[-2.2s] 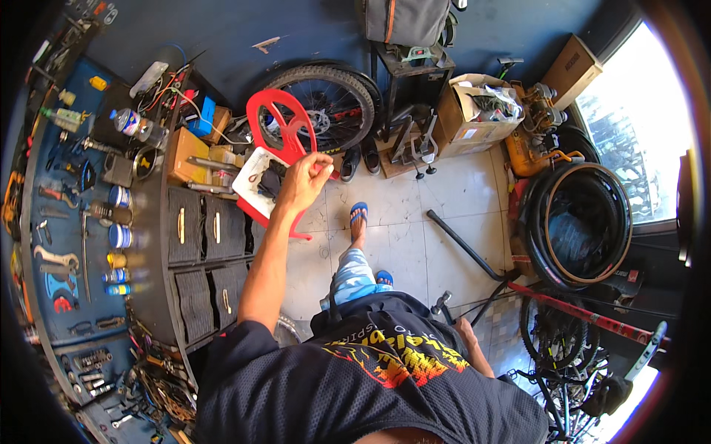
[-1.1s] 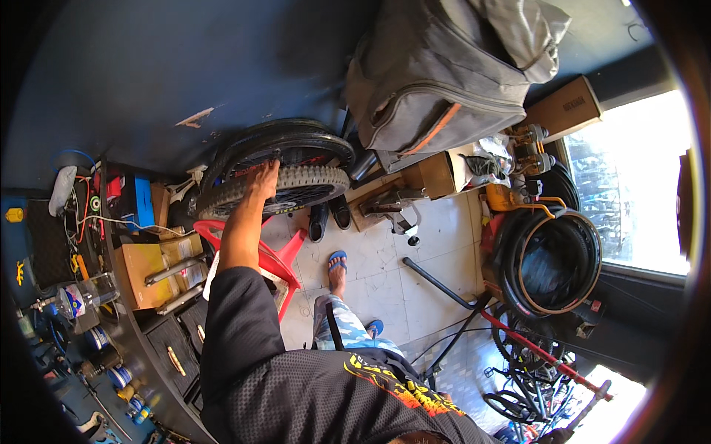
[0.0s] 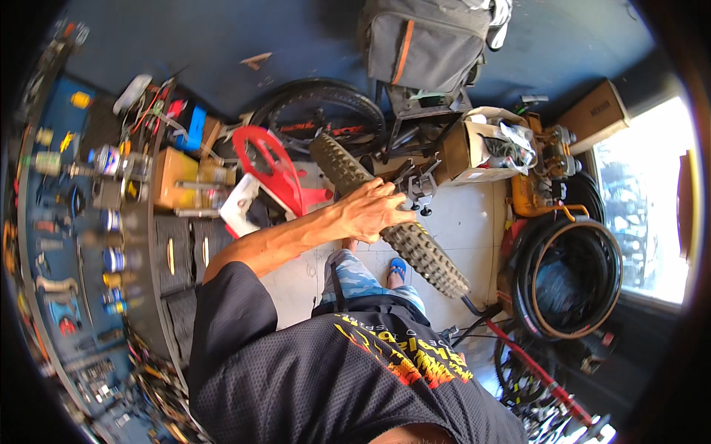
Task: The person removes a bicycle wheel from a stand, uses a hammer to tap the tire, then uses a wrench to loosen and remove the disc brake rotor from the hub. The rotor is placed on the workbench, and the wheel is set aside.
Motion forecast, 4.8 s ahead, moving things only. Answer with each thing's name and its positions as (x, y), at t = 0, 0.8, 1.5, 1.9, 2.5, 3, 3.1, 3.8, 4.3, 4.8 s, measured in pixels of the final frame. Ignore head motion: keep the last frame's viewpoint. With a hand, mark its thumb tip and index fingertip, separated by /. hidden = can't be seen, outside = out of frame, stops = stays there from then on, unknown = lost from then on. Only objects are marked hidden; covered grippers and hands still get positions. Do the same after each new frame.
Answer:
knobby bicycle wheel with yellow Maxxis lettering: (389, 216) (311, 367) (291, 405) (307, 388) (304, 387) (302, 387) (306, 387) (313, 383) (297, 357) (284, 327)
dusty knobby bicycle wheel: (254, 371) (254, 371) (254, 371) (254, 371) (254, 371) (254, 371) (258, 371) (281, 323) (389, 263) (343, 180)
hammer with black and blue handle: (448, 336) (466, 264) (228, 314) (153, 328) (150, 347) (156, 342) stops
left hand: (375, 230)/(409, 217) (339, 365)/(320, 352) (305, 400)/(296, 399) (326, 387)/(316, 387) (323, 383)/(313, 384) (329, 389)/(320, 390) (334, 390)/(324, 391) (332, 399)/(318, 398) (306, 370)/(290, 368) (300, 351)/(283, 348)
right hand: (442, 352)/(444, 352) (475, 275)/(480, 276) (248, 318)/(236, 311) (164, 322)/(152, 320) (170, 352)/(161, 352) (242, 376)/(223, 372) (247, 370)/(230, 368) (305, 339)/(291, 322) (396, 261)/(403, 232) (359, 166)/(364, 138)

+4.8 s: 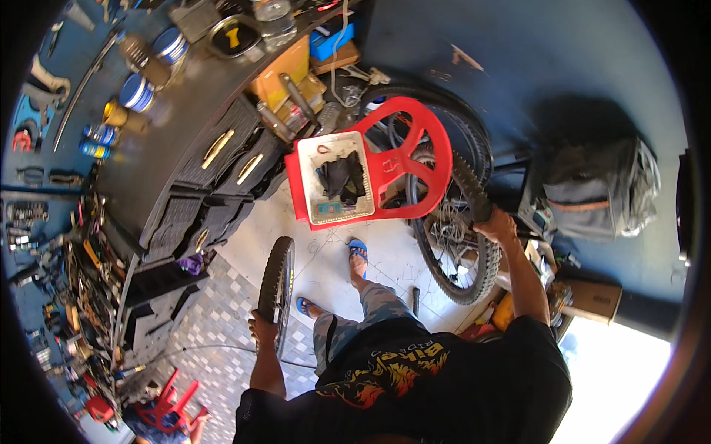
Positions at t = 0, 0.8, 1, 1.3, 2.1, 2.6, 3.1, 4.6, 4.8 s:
knobby bicycle wheel with yellow Maxxis lettering: (276, 297) (277, 296) (276, 299) (265, 304) (232, 310) (235, 312) (234, 315) (230, 348) (230, 347)
dusty knobby bicycle wheel: (453, 225) (408, 141) (403, 138) (361, 167) stops
left hand: (272, 326)/(256, 313) (281, 331)/(264, 318) (279, 328)/(263, 316) (267, 323)/(252, 314) (227, 333)/(213, 326) (240, 333)/(222, 331) (250, 336)/(237, 342) (250, 359)/(254, 372) (250, 359)/(254, 372)
right hand: (476, 228)/(491, 209) (468, 155)/(476, 141) (468, 171)/(478, 159) (441, 225)/(450, 213) (381, 266)/(385, 254) (330, 261)/(332, 243) (149, 221)/(143, 212) (33, 227)/(36, 220) (29, 229)/(29, 223)

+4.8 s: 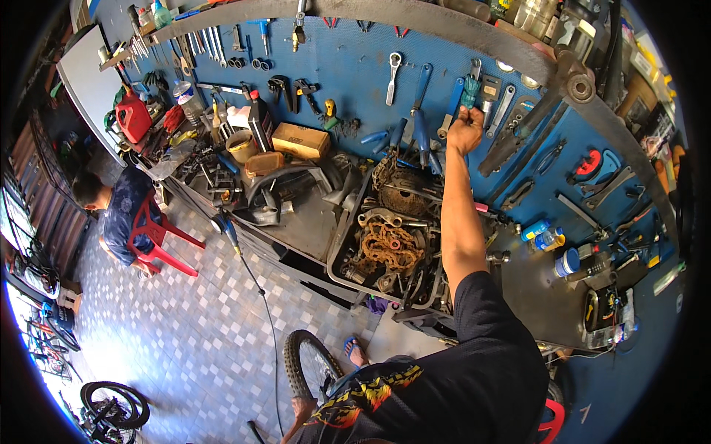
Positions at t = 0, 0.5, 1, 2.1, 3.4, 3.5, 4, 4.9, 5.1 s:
knobby bicycle wheel with yellow Maxxis lettering: (314, 370) (317, 371) (340, 399) (358, 414) (352, 410) (352, 409) (352, 405) (347, 397) (346, 397)
blue and teal handled lockring wrench: (470, 91) (445, 132) (483, 344) (412, 422) (378, 406) (378, 407) (376, 405) stops
left hand: (319, 399)/(295, 399) (323, 401)/(299, 402) (344, 409)/(321, 409) (360, 420)/(338, 423) (344, 408)/(320, 407) (346, 406)/(321, 405) (350, 401)/(326, 401) (342, 388)/(319, 389) (340, 389)/(316, 389)
right hand: (462, 108)/(469, 111) (435, 153)/(446, 140) (459, 331)/(456, 320) (413, 424)/(412, 422) (382, 413)/(385, 404) (380, 414)/(382, 402) stops

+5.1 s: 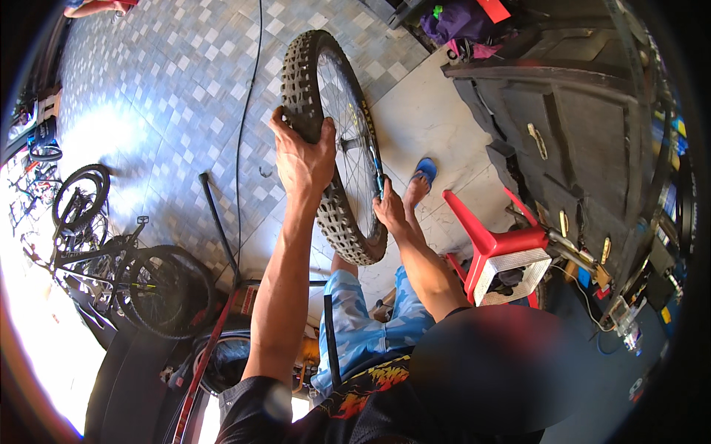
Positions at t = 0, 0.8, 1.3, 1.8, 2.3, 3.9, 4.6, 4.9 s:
knobby bicycle wheel with yellow Maxxis lettering: (336, 145) (338, 150) (341, 149) (342, 150) (342, 153) (344, 147) (335, 164) (346, 194)
blue and teal handled lockring wrench: (380, 178) (374, 176) (378, 170) (378, 173) (376, 179) (378, 168) (393, 165) (412, 179)
left hand: (330, 122)/(282, 112) (330, 127)/(280, 118) (329, 125)/(280, 116) (330, 122)/(281, 114) (333, 128)/(283, 119) (333, 92)/(282, 89) (306, 205)/(256, 180) (272, 216)/(262, 211)
right hand: (376, 197)/(386, 177) (368, 196)/(381, 176) (378, 191)/(387, 174) (376, 190)/(387, 174) (374, 194)/(384, 176) (375, 189)/(383, 170) (392, 178)/(400, 165) (415, 191)/(421, 181)

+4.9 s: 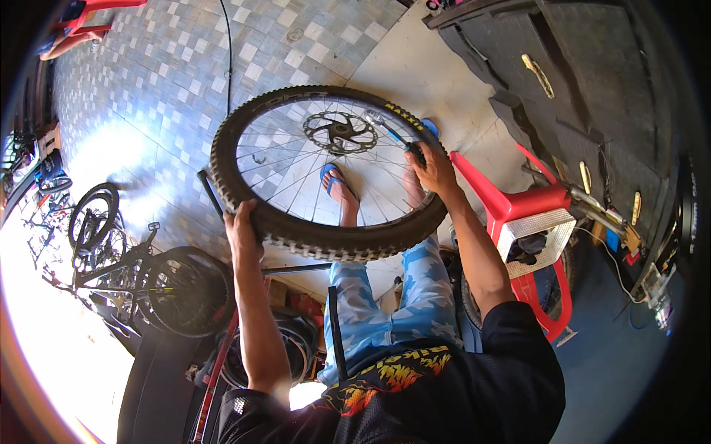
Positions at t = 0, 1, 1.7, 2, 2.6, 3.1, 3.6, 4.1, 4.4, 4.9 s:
knobby bicycle wheel with yellow Maxxis lettering: (328, 166) (323, 171) (327, 166) (349, 170) (349, 178) (351, 184) stops
blue and teal handled lockring wrench: (402, 141) (362, 142) (365, 149) (382, 145) (376, 152) (378, 150) (379, 150) (380, 150) (381, 153) (382, 141)
left hand: (249, 201)/(241, 197) (240, 202)/(237, 202) (251, 198)/(239, 197) (272, 217)/(265, 221) (335, 131)/(300, 118) (343, 136)/(311, 125) (348, 141)/(320, 135) stops
right hand: (407, 153)/(414, 143) (372, 149)/(371, 143) (375, 156)/(377, 153) (389, 147)/(388, 141) (389, 161)/(390, 153) (391, 159)/(391, 153) (392, 157)/(392, 153) (392, 154)/(402, 153) (398, 151)/(409, 159) (399, 130)/(410, 137)

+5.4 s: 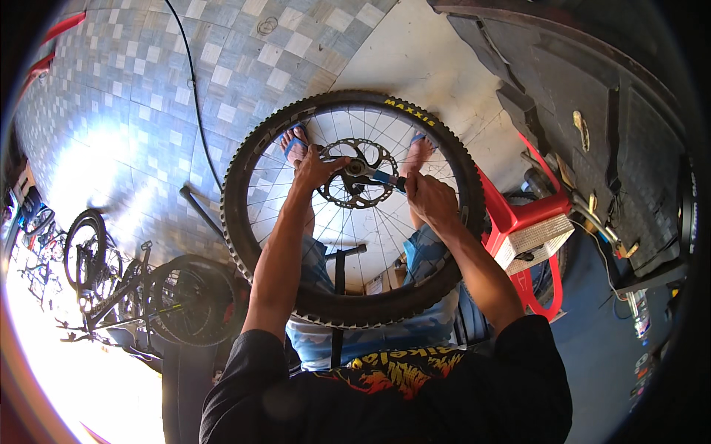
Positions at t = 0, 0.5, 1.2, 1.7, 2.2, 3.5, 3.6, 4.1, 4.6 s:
knobby bicycle wheel with yellow Maxxis lettering: (353, 205) (352, 206) (355, 206) (356, 207) (355, 206) (354, 205) (355, 201) (348, 217) (367, 178)
blue and teal handled lockring wrench: (388, 179) (388, 177) (397, 164) (387, 179) (386, 179) (388, 163) (398, 164) (493, 251) (625, 318)
left hand: (349, 162)/(312, 147) (348, 161)/(311, 145) (341, 151)/(316, 153) (348, 164)/(316, 154) (348, 164)/(315, 153) (340, 152)/(316, 151) (335, 147)/(305, 140) (353, 279)/(364, 228) (315, 212)/(322, 167)
right hand: (410, 176)/(418, 186) (411, 168)/(420, 179) (411, 165)/(409, 164) (404, 185)/(405, 176) (395, 178)/(412, 186) (405, 151)/(416, 156) (412, 160)/(424, 155) (460, 296)/(477, 257) (606, 335)/(610, 312)

